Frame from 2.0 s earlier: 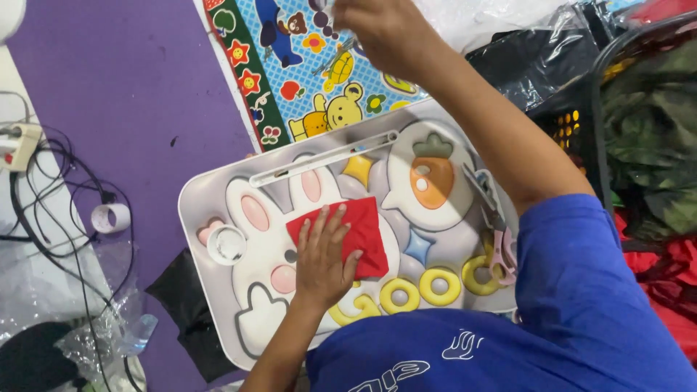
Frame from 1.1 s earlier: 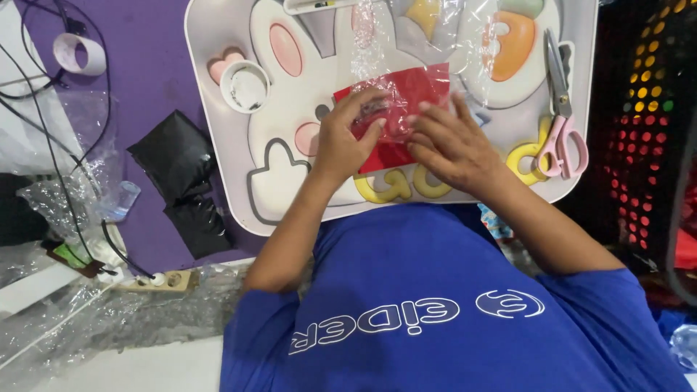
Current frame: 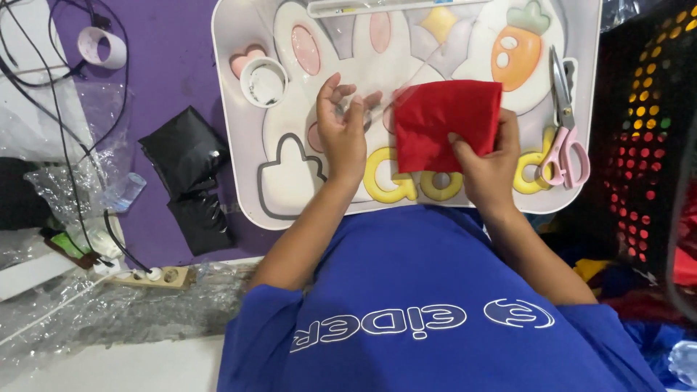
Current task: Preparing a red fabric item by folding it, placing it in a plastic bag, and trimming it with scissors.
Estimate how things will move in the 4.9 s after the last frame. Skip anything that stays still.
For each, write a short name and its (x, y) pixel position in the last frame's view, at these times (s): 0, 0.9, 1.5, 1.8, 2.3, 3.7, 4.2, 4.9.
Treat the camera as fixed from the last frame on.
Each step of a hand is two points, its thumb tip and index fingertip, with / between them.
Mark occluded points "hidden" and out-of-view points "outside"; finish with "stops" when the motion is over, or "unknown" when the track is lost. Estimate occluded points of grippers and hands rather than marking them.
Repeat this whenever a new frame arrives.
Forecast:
folded red fabric: (446, 124) (466, 127) (446, 130) (439, 134) (437, 140) (430, 142) (428, 121) (421, 105)
clear plastic bag: (365, 65) (363, 68) (360, 70) (357, 68) (368, 75) (380, 86) (380, 79) (375, 70)
left hand: (360, 102)/(340, 76) (382, 106)/(387, 96) (409, 95)/(410, 90) (412, 92)/(413, 84) (428, 84)/(427, 82) (416, 138)/(413, 119) (401, 131)/(372, 80) (406, 127)/(372, 80)
right hand: (455, 141)/(478, 113) (476, 141)/(504, 116) (456, 138)/(494, 94) (461, 132)/(474, 96) (464, 137)/(465, 99) (446, 128)/(455, 99) (465, 127)/(488, 90) (444, 118)/(454, 105)

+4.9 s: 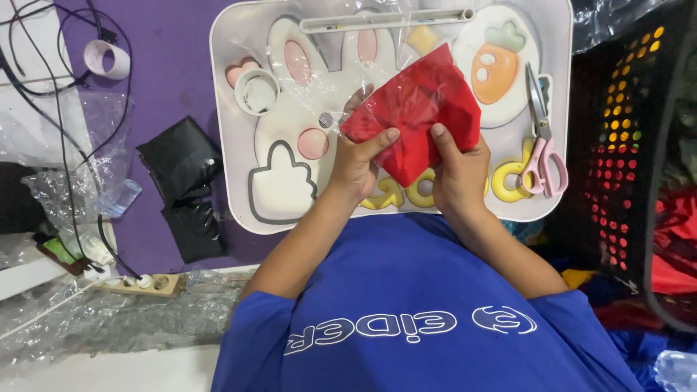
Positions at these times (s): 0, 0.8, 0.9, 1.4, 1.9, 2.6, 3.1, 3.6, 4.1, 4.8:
folded red fabric: (414, 113) (421, 100) (418, 105) (423, 93) (426, 100) (391, 151) (345, 98) (388, 129) (389, 139) (381, 140)
clear plastic bag: (370, 78) (412, 86) (412, 89) (427, 102) (432, 117) (415, 155) (356, 89) (389, 107) (385, 115) (376, 98)
left hand: (399, 133)/(368, 88) (420, 160)/(413, 130) (403, 138)/(397, 110) (423, 164)/(413, 124) (427, 164)/(417, 128) (383, 150)/(381, 114) (316, 104)/(310, 90) (336, 137)/(320, 107) (343, 130)/(314, 101) (400, 153)/(385, 99)
right hand: (436, 126)/(445, 114) (451, 126)/(447, 114) (449, 121)/(445, 117) (440, 131)/(442, 126) (440, 132)/(448, 117) (413, 161)/(422, 161) (481, 94)/(503, 65) (418, 136)/(433, 87) (420, 132)/(437, 95) (392, 146)/(397, 96)

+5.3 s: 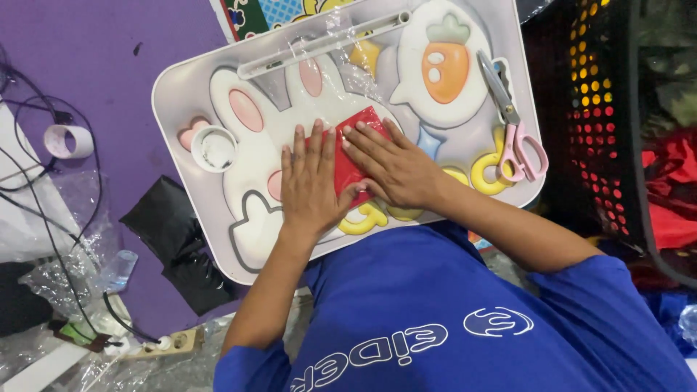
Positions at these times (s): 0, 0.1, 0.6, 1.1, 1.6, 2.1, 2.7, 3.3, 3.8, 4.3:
folded red fabric: (348, 158) (348, 158) (348, 158) (348, 158) (354, 165) (355, 169) (333, 109) (326, 105) (321, 109) (321, 109)
clear plastic bag: (335, 114) (335, 114) (335, 114) (335, 114) (343, 135) (344, 142) (331, 101) (326, 103) stops
left hand: (366, 184)/(332, 128) (361, 179)/(333, 128) (355, 178)/(334, 131) (355, 217)/(342, 156) (319, 211)/(328, 162) (319, 244)/(303, 161) (286, 148)/(283, 143) (281, 138)/(275, 138) (274, 145)/(251, 128) (320, 122)/(296, 81)
right hand: (361, 179)/(343, 142) (360, 181)/(343, 141) (358, 185)/(340, 146) (358, 183)/(343, 143) (385, 216)/(357, 153) (386, 152)/(371, 149) (373, 112)/(373, 110) (377, 99)/(380, 87) (317, 130)/(305, 88) (319, 128)/(304, 88)

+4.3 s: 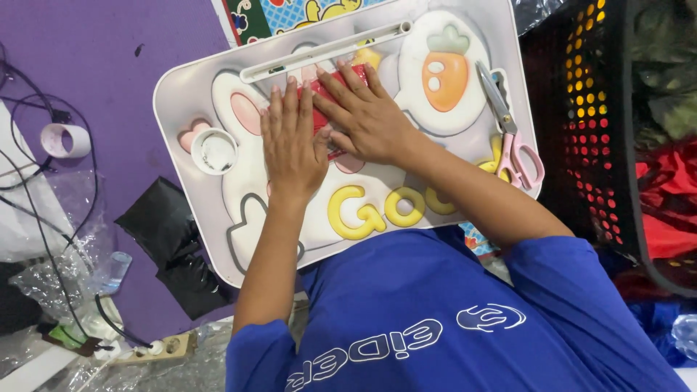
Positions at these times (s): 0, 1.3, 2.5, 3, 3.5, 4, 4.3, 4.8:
folded red fabric: (327, 109) (327, 109) (327, 109) (327, 109) (327, 109) (368, 130) (364, 143) (364, 143)
clear plastic bag: (327, 107) (327, 107) (327, 107) (327, 107) (327, 107) (369, 128) (363, 145) (363, 145)
black plastic mailer bag: hidden hidden outside outside outside outside outside (257, 118)
left hand: (329, 125)/(307, 85) (344, 143)/(305, 87) (323, 123)/(310, 93) (322, 119)/(310, 89) (326, 119)/(312, 89) (358, 148)/(340, 118) (344, 168)/(286, 117) (266, 184)/(244, 149)
right hand: (328, 131)/(314, 91) (325, 141)/(310, 92) outside outside outside outside (389, 45)/(390, 41) (363, 121)/(363, 80)

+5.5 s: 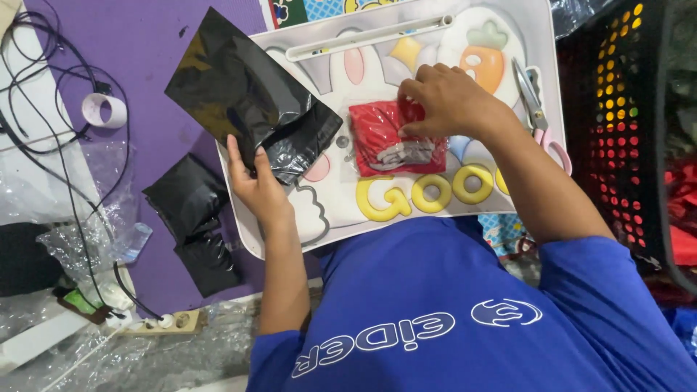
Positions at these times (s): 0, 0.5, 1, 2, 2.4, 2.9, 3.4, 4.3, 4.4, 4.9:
folded red fabric: (396, 138) (426, 153) (392, 150) (401, 121) (405, 115) (409, 114) (417, 102) (395, 103) stops
clear plastic bag: (394, 140) (426, 154) (392, 154) (398, 124) (404, 118) (408, 116) (417, 102) (394, 103) stops
black plastic mailer bag: (251, 96) (273, 75) (306, 67) (311, 69) (314, 65) (322, 61) (326, 62) (314, 74) (316, 69) (313, 66)
left hand: (261, 155)/(234, 136) (288, 120)/(266, 101) (330, 117)/(320, 95) (353, 141)/(351, 129) (362, 137)/(353, 129) (369, 137)/(356, 128) (377, 130)/(367, 133) (368, 115)/(348, 106) (366, 114)/(353, 98) (359, 112)/(350, 96)
right hand: (408, 132)/(409, 96) (433, 154)/(445, 97) (408, 146)/(408, 124) (399, 131)/(427, 95) (395, 128)/(427, 90) (390, 131)/(427, 88) (382, 127)/(425, 87) (403, 105)/(413, 85) (398, 111)/(421, 78) (400, 114)/(419, 91)

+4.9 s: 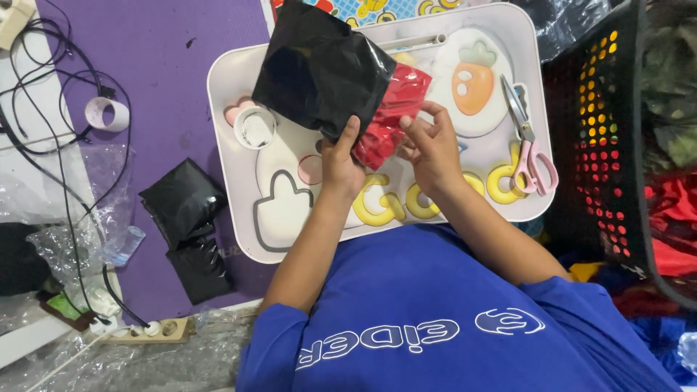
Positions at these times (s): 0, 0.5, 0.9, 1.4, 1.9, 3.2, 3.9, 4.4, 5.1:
folded red fabric: (396, 111) (407, 107) (420, 108) (409, 132) (398, 152) (413, 159) (394, 149) hidden hidden
clear plastic bag: (396, 111) (407, 107) (420, 108) (411, 129) (398, 152) (413, 159) (394, 149) hidden hidden
black plastic mailer bag: (322, 72) (330, 77) (334, 93) (313, 124) (301, 151) (340, 80) (335, 60) (360, 69) (379, 75)
left hand: (362, 119)/(352, 104) (376, 128)/(370, 123) (395, 135)/(381, 95) (428, 150)/(415, 93) (408, 137)/(387, 116) (348, 134)/(310, 130) (388, 134)/(370, 108) (414, 147)/(395, 120) (396, 141)/(383, 122)
right hand: (400, 123)/(418, 103) (400, 114)/(417, 99) (420, 129)/(432, 98) (402, 142)/(404, 141) (403, 155)/(397, 150) (420, 133)/(419, 126) (408, 131)/(420, 113) (405, 117)/(407, 112) (409, 128)/(413, 125)

